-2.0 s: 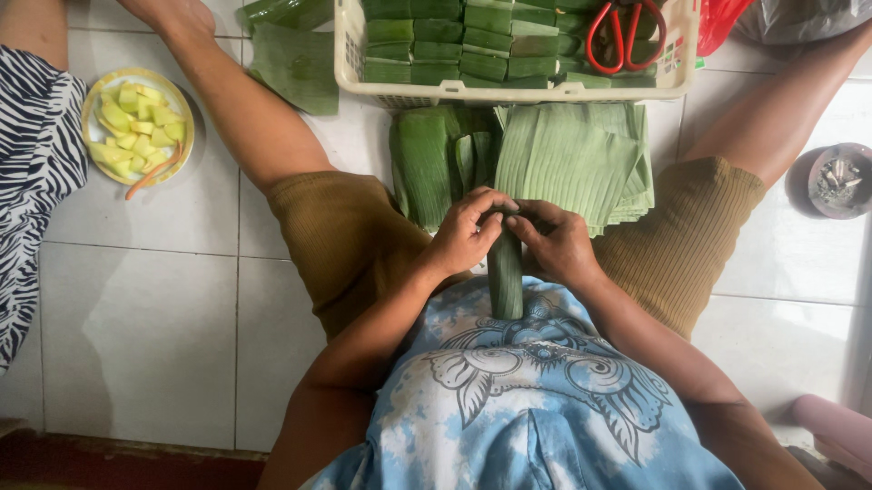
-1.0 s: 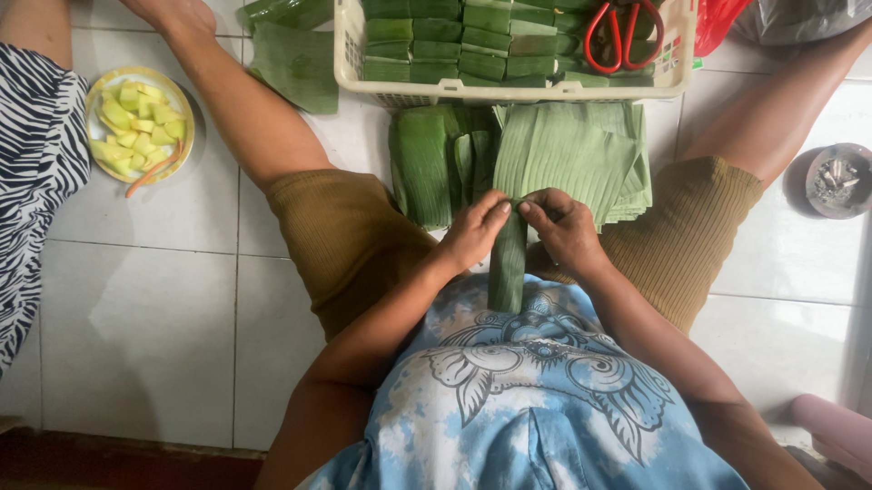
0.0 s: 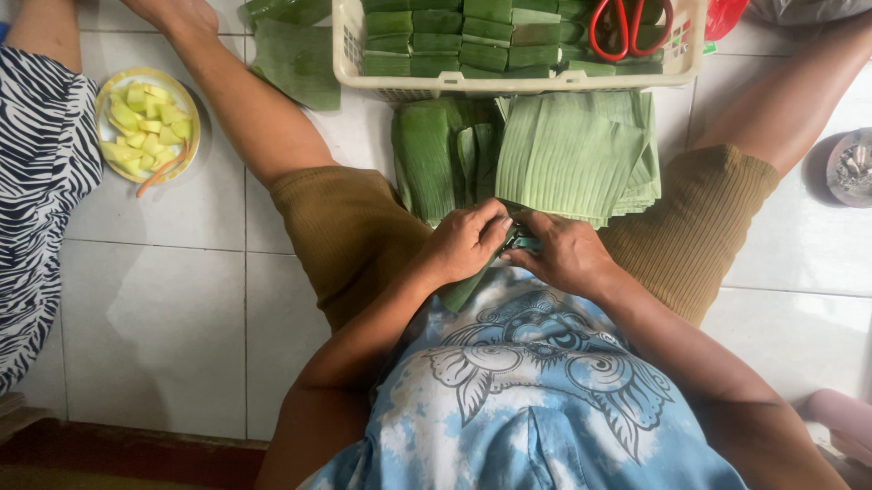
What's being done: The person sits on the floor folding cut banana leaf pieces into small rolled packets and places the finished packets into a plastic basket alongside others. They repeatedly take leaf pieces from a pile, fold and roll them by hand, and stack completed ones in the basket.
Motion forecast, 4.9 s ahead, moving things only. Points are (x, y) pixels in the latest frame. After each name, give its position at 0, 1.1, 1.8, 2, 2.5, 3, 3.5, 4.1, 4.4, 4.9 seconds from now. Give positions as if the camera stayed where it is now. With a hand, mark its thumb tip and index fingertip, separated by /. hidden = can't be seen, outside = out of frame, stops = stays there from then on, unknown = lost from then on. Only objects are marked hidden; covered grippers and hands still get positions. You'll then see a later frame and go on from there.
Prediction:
rolled banana leaf packet: (471, 272) (497, 183) (512, 257) (510, 266) (509, 271) (511, 275) (506, 257) (491, 264) stops
turquoise stapler: (522, 241) (557, 234) (558, 263) hidden hidden hidden (542, 266) (527, 249) (523, 248) (520, 250)
left hand: (509, 223)/(503, 223) (513, 209)/(504, 176) (503, 223)/(516, 209) (499, 244)/(508, 236) (503, 244)/(491, 225) (514, 249)/(510, 243) (491, 221)/(511, 223) (502, 229)/(500, 228) (505, 232)/(501, 229) (505, 236)/(501, 234)
right hand: (509, 259)/(518, 218) (532, 230)/(539, 197) (531, 222)/(527, 215) (525, 231)/(521, 225) (516, 253)/(519, 239) (523, 244)/(524, 231) (532, 224)/(527, 228) (511, 271)/(516, 223) (506, 267)/(516, 224) (508, 264)/(516, 231)

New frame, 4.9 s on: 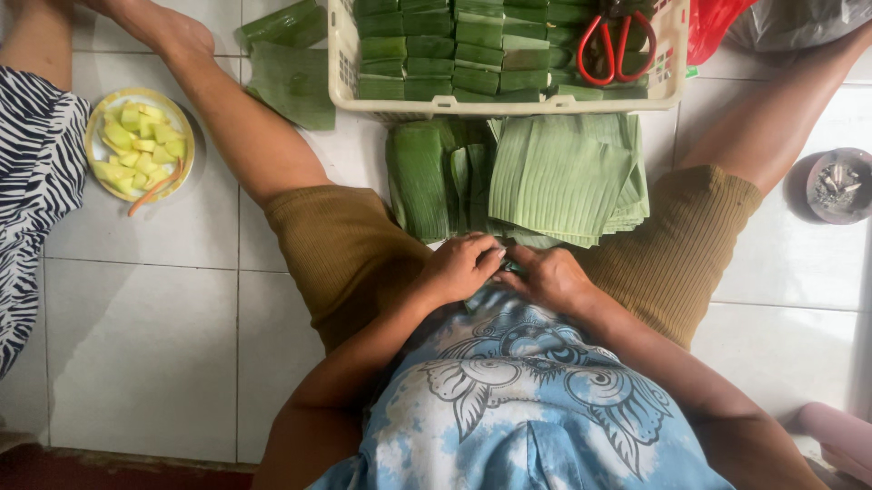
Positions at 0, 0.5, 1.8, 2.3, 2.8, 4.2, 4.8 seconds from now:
rolled banana leaf packet: (484, 276) (461, 250) (480, 268) (475, 274) (470, 258) hidden hidden
turquoise stapler: (514, 267) (596, 179) stops
red-handled scissors: (616, 24) (616, 24) (538, 266) (539, 275) (639, 43) (609, 43) (609, 43)
left hand: (498, 252)/(494, 250) (451, 218)/(466, 217) (487, 236)/(496, 238) (481, 248)/(488, 250) (476, 236)/(482, 228) (411, 169)/(398, 169) (411, 159)/(409, 170)
right hand: (502, 279)/(509, 247) (589, 151)/(606, 125) (539, 292)/(560, 257) (539, 282)/(556, 265) (628, 73)/(653, 58) (446, 84)/(448, 31) (497, 193)/(492, 183)

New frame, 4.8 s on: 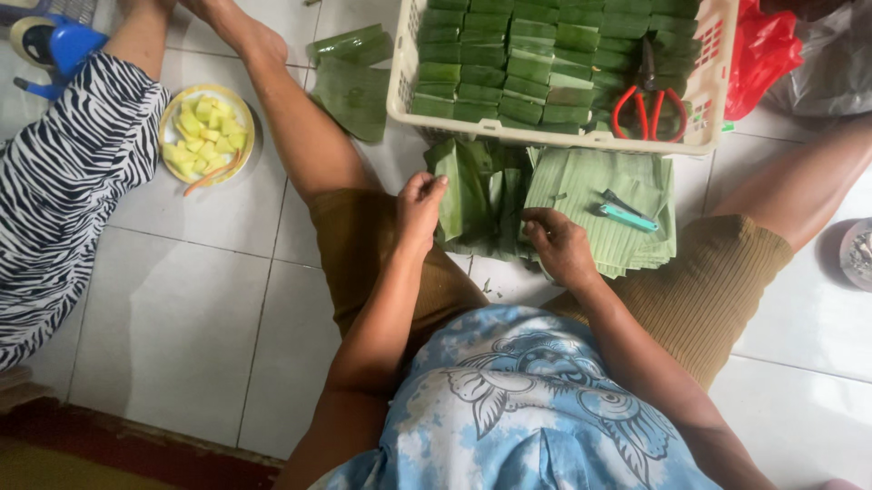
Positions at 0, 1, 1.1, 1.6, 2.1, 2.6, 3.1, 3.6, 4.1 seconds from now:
green banana leaf piece: (507, 204) (507, 217) (508, 222) (515, 224) (494, 223) (495, 224) (517, 223) (538, 233) (532, 232)
small banana leaf roll: hidden hidden hidden hidden hidden (580, 109) (516, 227) (533, 247) hidden
left hand: (446, 178)/(442, 188) (484, 204)/(482, 202) (491, 208)/(488, 208) (508, 220)/(501, 213) (486, 213)/(496, 200) (486, 215)/(497, 197) (498, 205)/(517, 204) (534, 240)/(544, 230) (524, 235)/(532, 237)
right hand: (524, 221)/(520, 211) (546, 216)/(529, 210) (538, 222)/(521, 212) (521, 240)/(524, 219) (580, 135)/(583, 114) (579, 131)/(590, 101) (544, 247)/(529, 224) (547, 249)/(556, 243) (534, 276)/(530, 259)

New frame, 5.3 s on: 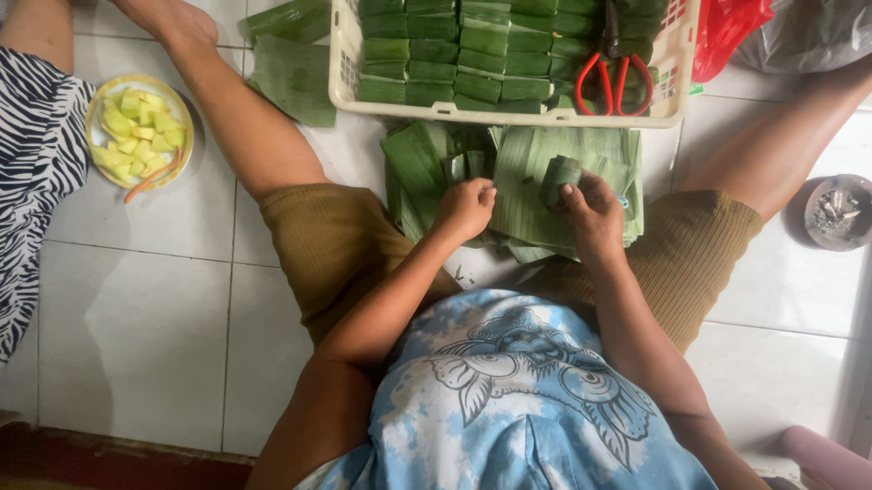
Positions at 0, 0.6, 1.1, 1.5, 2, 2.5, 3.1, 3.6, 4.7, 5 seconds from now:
banana leaf wrapper with pale underside: (534, 191) (526, 188) (525, 177) (523, 211) (490, 214) (484, 204) (497, 250) (490, 265) (492, 279) (494, 281)
left hand: (494, 188)/(490, 183) (505, 168)/(498, 176) (502, 180)/(521, 168) (514, 212)/(517, 184) (497, 224)/(496, 203) (496, 228)/(483, 172) (495, 241)/(493, 202) (480, 218)/(485, 209) (489, 220)/(496, 221) (500, 239)/(492, 232)
right hand: (567, 186)/(571, 169) (563, 188)/(567, 172) (578, 193)/(581, 178) (530, 215)/(531, 202) (539, 216)/(539, 196) (483, 242)/(505, 198) (511, 226)/(516, 199) (505, 213)/(501, 215) (508, 242)/(505, 230) (510, 237)/(516, 225)

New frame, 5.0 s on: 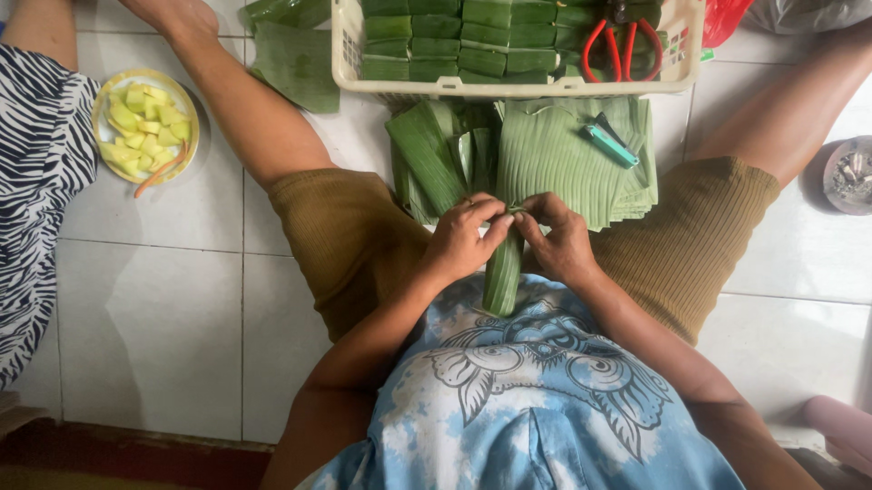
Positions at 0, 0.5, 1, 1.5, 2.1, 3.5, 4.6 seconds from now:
turquoise stapler: (612, 142) (612, 142) (564, 184) (523, 252) (531, 230) hidden hidden
banana leaf wrapper with pale underside: (504, 263) (495, 237) (479, 248) (473, 274) (471, 266) (506, 276) (511, 279)
left hand: (509, 219)/(501, 213) (490, 182)/(517, 201) (488, 191)/(501, 206) (505, 229)/(503, 228) (495, 217)/(501, 227) (494, 252)/(499, 244) (516, 256)/(512, 249)
right hand: (519, 217)/(525, 206) (555, 176)/(551, 163) (557, 195)/(562, 160) (507, 271)/(519, 226) (518, 245)/(517, 209) (524, 241)/(522, 234) (526, 257)/(530, 244)

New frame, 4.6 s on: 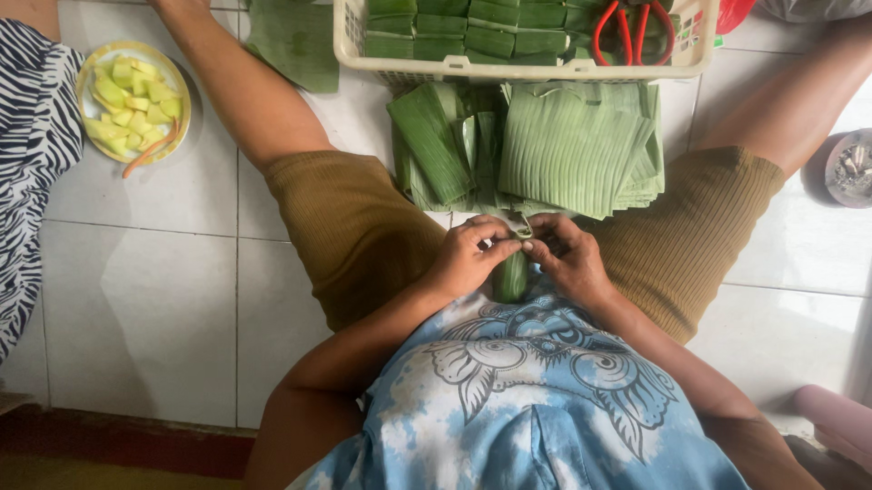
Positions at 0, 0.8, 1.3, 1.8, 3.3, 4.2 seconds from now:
turquoise stapler: hidden (539, 258) (527, 251) (515, 253) (592, 153) (592, 153)
red-handled scissors: (634, 15) (634, 15) (634, 15) (634, 15) (678, 39) (533, 253)
banana leaf wrapper with pale underside: (511, 268) (496, 244) (484, 261) (485, 269) (473, 203) (470, 256)
left hand: (516, 244)/(513, 237) (490, 202)/(505, 213) (500, 222)/(501, 225) (506, 231)/(500, 229) (470, 180)/(481, 169) (480, 225)/(484, 229)
right hand: (526, 246)/(529, 233) (531, 221)/(525, 222) (506, 272)/(517, 220) (502, 267)/(517, 231) (658, 49)/(672, 72) (526, 272)/(550, 252)

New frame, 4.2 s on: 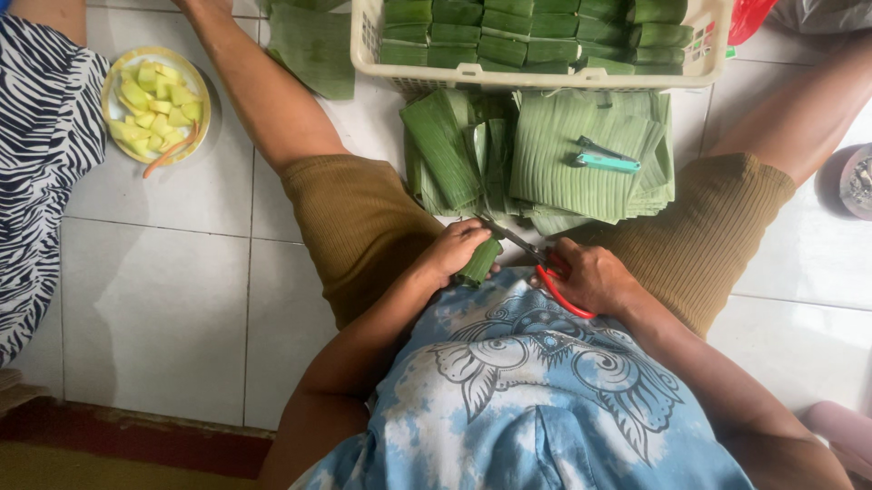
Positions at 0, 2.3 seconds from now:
red-handled scissors: (541, 260) outside
left hand: (488, 231)/(493, 235) (443, 147)/(429, 147)
right hand: (533, 278)/(559, 260) (474, 20)/outside

